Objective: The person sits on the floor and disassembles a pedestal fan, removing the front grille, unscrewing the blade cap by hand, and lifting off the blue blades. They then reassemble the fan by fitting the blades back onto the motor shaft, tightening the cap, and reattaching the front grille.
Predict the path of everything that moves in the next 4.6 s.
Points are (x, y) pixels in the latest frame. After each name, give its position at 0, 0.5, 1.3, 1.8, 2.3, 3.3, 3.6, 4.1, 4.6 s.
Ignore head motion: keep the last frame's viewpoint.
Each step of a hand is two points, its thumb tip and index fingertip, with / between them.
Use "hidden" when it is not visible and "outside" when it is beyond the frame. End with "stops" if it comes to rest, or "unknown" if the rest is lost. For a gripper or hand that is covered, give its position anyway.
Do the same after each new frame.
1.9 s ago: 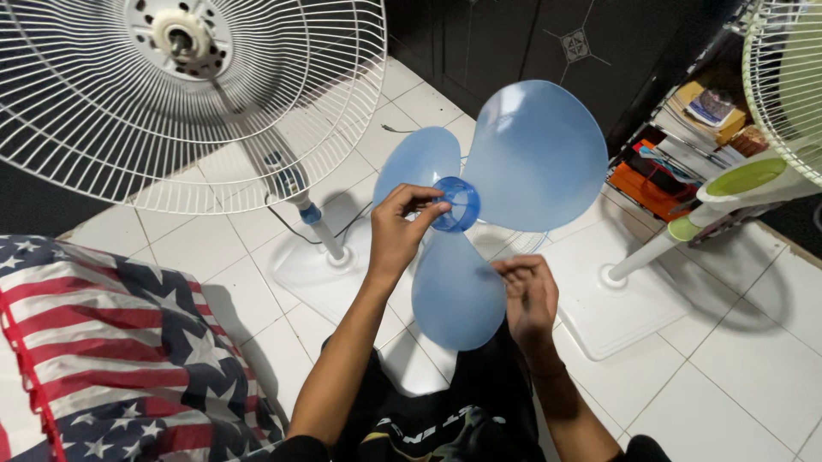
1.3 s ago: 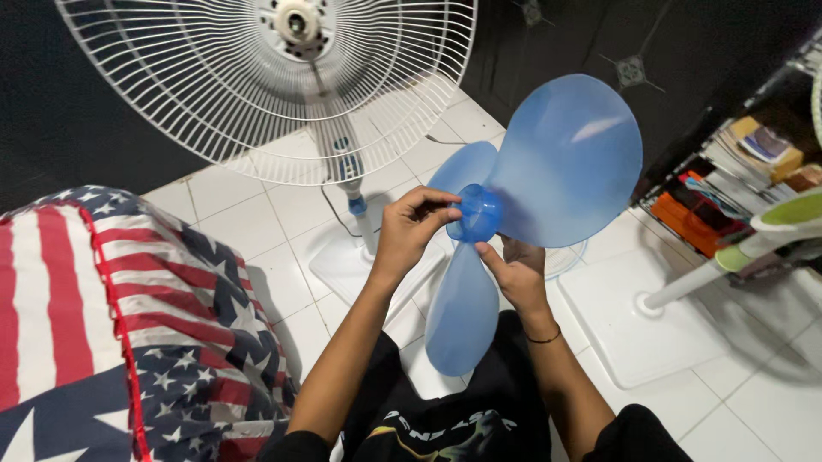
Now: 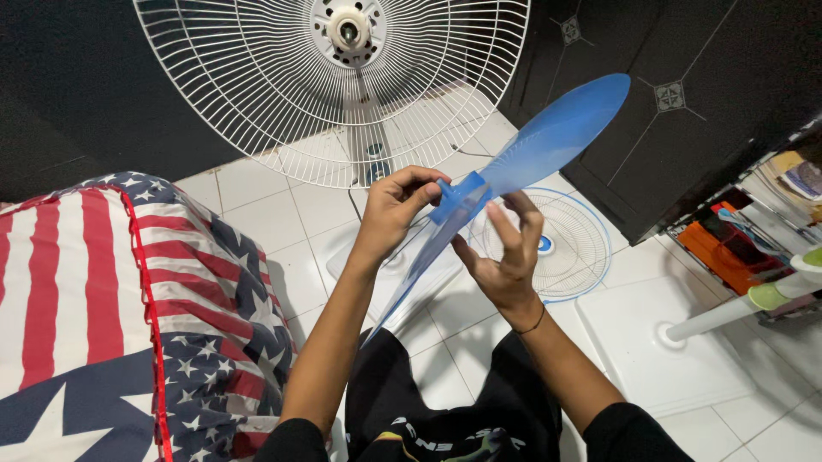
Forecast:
blue three-blade fan propeller: (462, 200) (429, 156) (349, 39) (353, 42) (351, 44) (360, 32) (373, 26) (398, 28) (427, 2)
white pedestal fan with rear wire grille: (363, 109) (363, 109) (363, 109) (363, 109) (363, 109) (366, 136) (367, 130) (362, 127) (367, 99)
left hand: (437, 185)/(445, 179) (257, 160)/(247, 149) (318, 178)/(302, 174) (335, 180)/(322, 171) (334, 177)/(320, 166) (342, 181)/(324, 167) (354, 181)/(333, 169) (392, 188)/(375, 185) (423, 185)/(400, 173)
right hand: (452, 236)/(491, 206) (409, 191)/(439, 140) (327, 71)/(352, 6) (330, 71)/(356, 5) (332, 74)/(353, 8) (340, 59)/outside (357, 58)/outside (387, 56)/outside (421, 27)/outside

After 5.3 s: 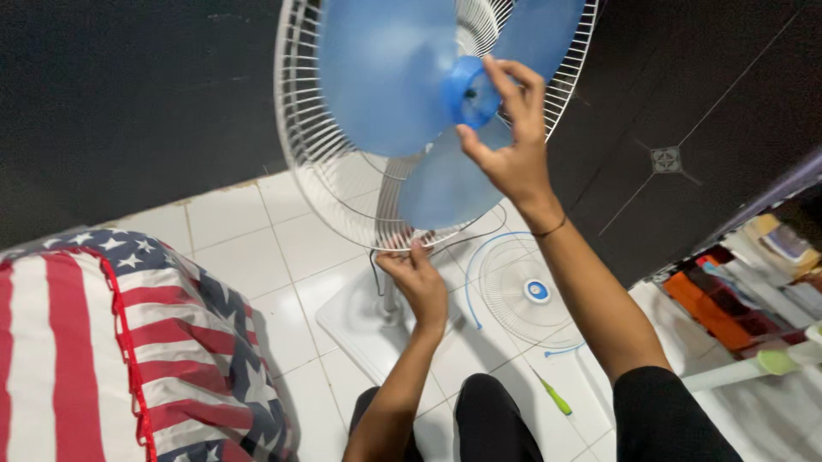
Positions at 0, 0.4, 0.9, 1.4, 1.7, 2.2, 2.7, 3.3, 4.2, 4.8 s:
blue three-blade fan propeller: (471, 92) (465, 99) (449, 116) stops
white pedestal fan with rear wire grille: (405, 167) (405, 177) (396, 181) (402, 186) (412, 188) (408, 199) (407, 200) (410, 210) stops
left hand: (418, 243)/(403, 244) (405, 240)/(392, 236) (387, 242)/(374, 234) (394, 247)/(342, 245) (381, 237)/(327, 227) (383, 241)/(321, 228) (385, 249)/(332, 235) (393, 289)/(382, 273) (515, 315)/(519, 330) (577, 316)/(576, 301)
right hand: (461, 129)/(488, 58) (458, 141)/(505, 72) (489, 153)/(534, 92) (578, 165)/(613, 142) (561, 182)/(557, 169) (564, 194)/(561, 175) (567, 206)/(562, 186) (617, 295)/(607, 283) (678, 353)/(668, 363) (639, 320)/(634, 317)

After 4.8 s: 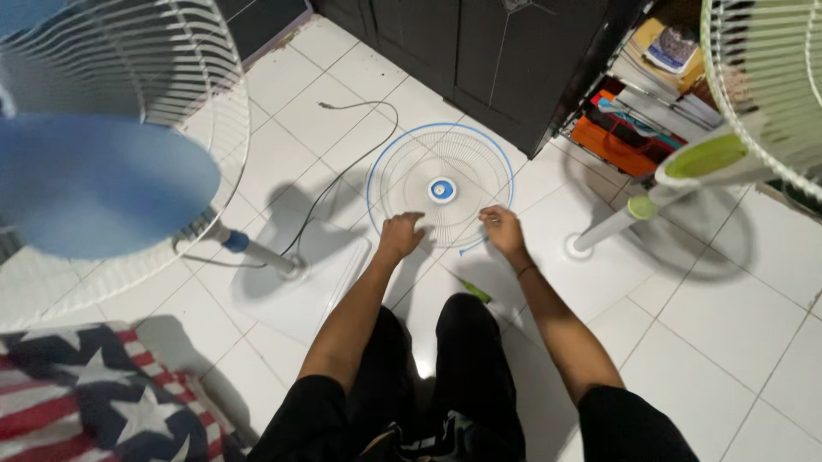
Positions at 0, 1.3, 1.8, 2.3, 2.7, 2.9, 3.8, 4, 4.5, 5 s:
blue three-blade fan propeller: (84, 182) (84, 182) (84, 182) (84, 182) (84, 182) (84, 182) (84, 182) outside outside outside
small white blade cap: (439, 190) (436, 192) (429, 164) (407, 164) (379, 207) (359, 225) outside outside outside outside
left hand: (422, 231)/(419, 215) (408, 192)/(413, 184) (414, 166)/(411, 153) (397, 170)/(402, 161) (366, 225)/(367, 206) (343, 252)/(343, 231) outside outside outside outside
right hand: (483, 214)/(480, 211) (436, 184)/(434, 185) (439, 157)/(433, 152) (410, 166)/(407, 145) (371, 231)/(374, 201) (347, 261)/(348, 230) outside outside outside outside

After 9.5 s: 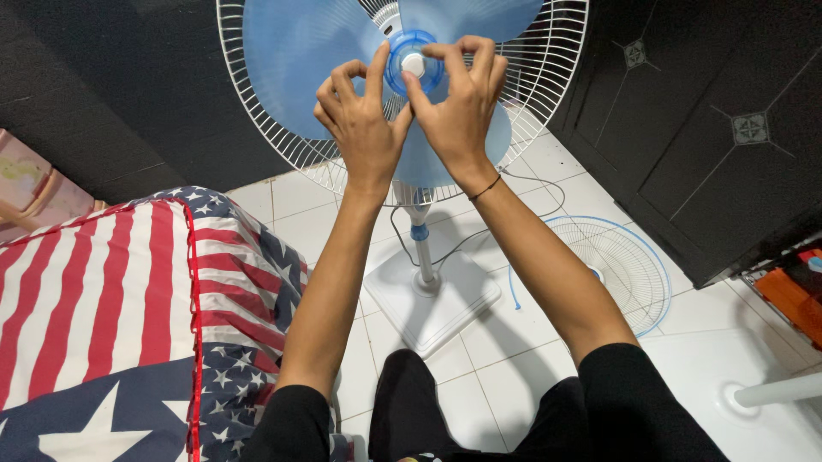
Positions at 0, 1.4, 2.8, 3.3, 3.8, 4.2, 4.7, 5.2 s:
right hand: (408, 80)/(426, 56) (410, 78)/(423, 57) (417, 98)/(416, 63) (420, 103)/(412, 76) (421, 95)/(418, 58) (410, 79)/(434, 62) (416, 77)/(430, 56) (417, 81)/(422, 58)

